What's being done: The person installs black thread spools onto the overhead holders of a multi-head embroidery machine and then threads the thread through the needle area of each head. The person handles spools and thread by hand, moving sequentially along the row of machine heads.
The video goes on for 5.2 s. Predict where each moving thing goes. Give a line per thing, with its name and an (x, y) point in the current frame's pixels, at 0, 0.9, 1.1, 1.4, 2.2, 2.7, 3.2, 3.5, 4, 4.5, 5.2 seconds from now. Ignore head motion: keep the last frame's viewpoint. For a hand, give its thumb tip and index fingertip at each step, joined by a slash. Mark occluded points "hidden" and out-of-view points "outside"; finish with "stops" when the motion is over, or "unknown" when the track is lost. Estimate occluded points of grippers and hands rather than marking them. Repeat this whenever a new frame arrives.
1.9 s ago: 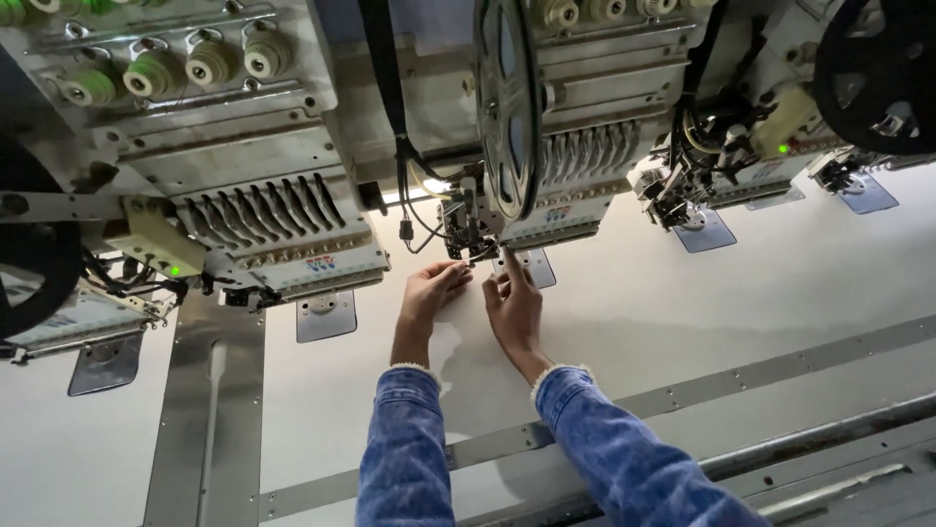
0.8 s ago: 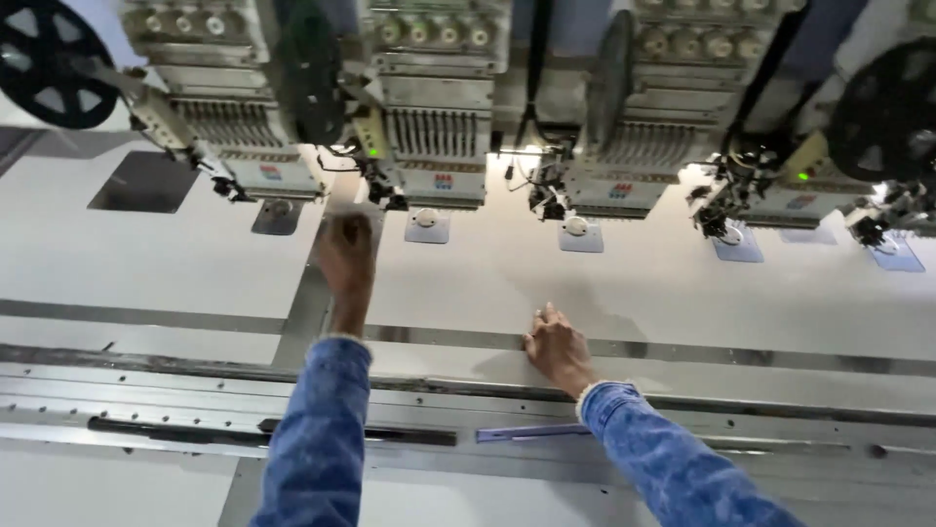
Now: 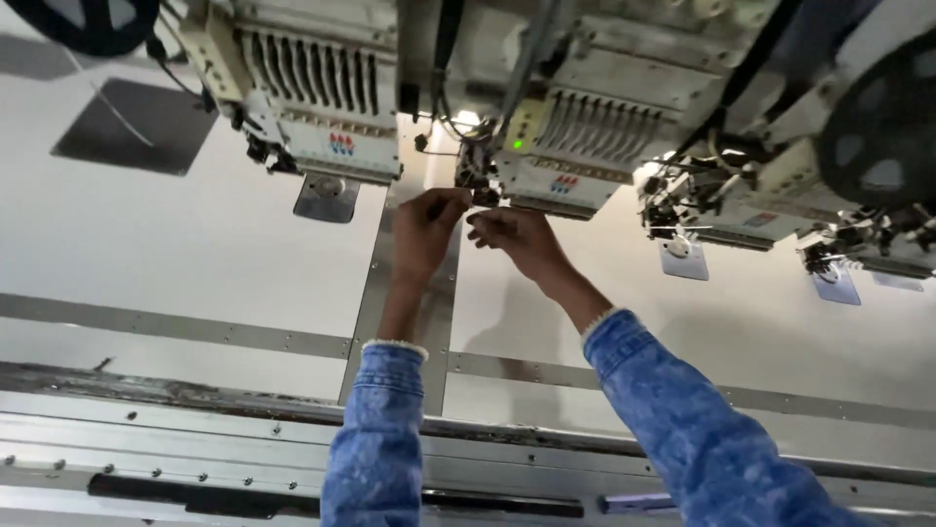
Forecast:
thin white thread strand: hidden (473, 236) (467, 233) (457, 221) (456, 216) (460, 195) (457, 184) stops
left hand: (466, 193)/(467, 191) (470, 233)/(468, 238) (465, 230)/(466, 231) (451, 213)/(452, 216) (451, 208)/(452, 209) (447, 213)/(447, 213) (449, 201)/(450, 205) (456, 194)/(454, 198) stops
right hand: (475, 225)/(472, 216) (481, 237)/(478, 240) (472, 231)/(470, 235) (465, 222)/(465, 226) (467, 223)/(463, 218) (457, 220)/(461, 220) (457, 215)/(459, 215) (455, 215)/(460, 216) (462, 214)/(465, 215) (460, 204)/(469, 213) (463, 204)/(467, 212)

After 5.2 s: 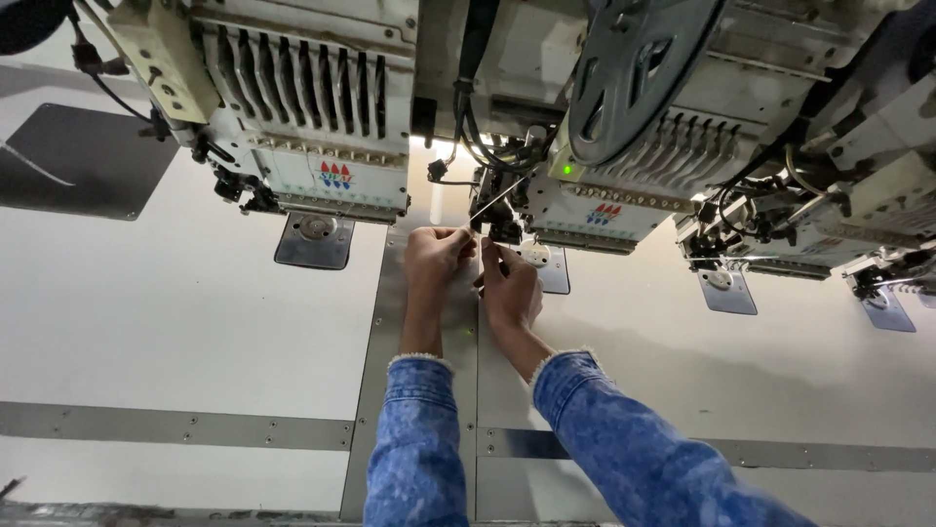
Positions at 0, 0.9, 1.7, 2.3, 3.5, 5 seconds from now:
thin white thread strand: (475, 217) (477, 221) (475, 221) (481, 232) stops
right hand: (486, 240)/(487, 248) (485, 237)/(487, 247) (481, 234)/(486, 246) (485, 235)/(490, 244) (501, 250)/(517, 237) (484, 258)/(495, 229)

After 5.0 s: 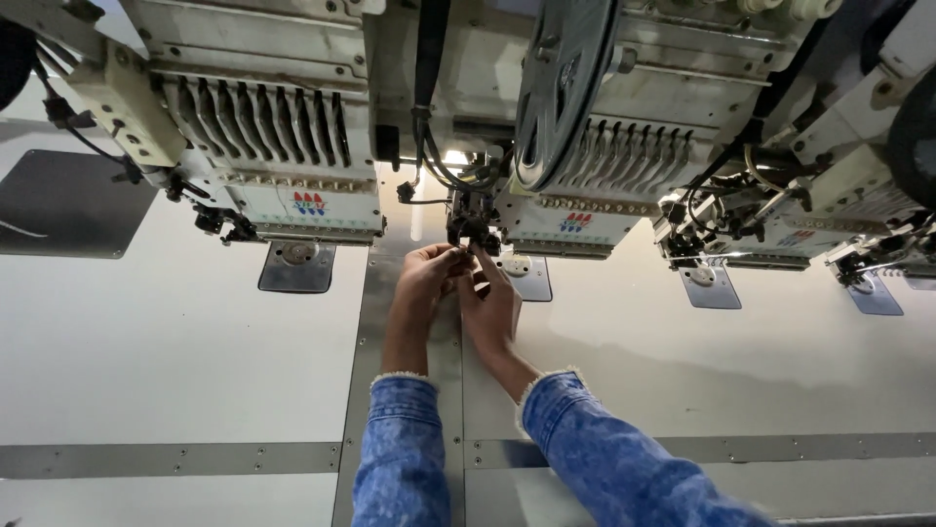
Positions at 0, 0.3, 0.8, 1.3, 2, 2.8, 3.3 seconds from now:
left hand: (468, 251)/(470, 251) (468, 249)/(469, 251) (469, 250)/(468, 251) (466, 201)/(460, 195) (450, 209)/(452, 197) (686, 272)/(687, 257) (719, 224)/(712, 224)
right hand: (466, 272)/(475, 242) (484, 275)/(500, 250) (494, 277)/(499, 248) (480, 288)/(490, 250) (488, 292)/(501, 255) (691, 356)/(705, 279) (696, 353)/(704, 268)

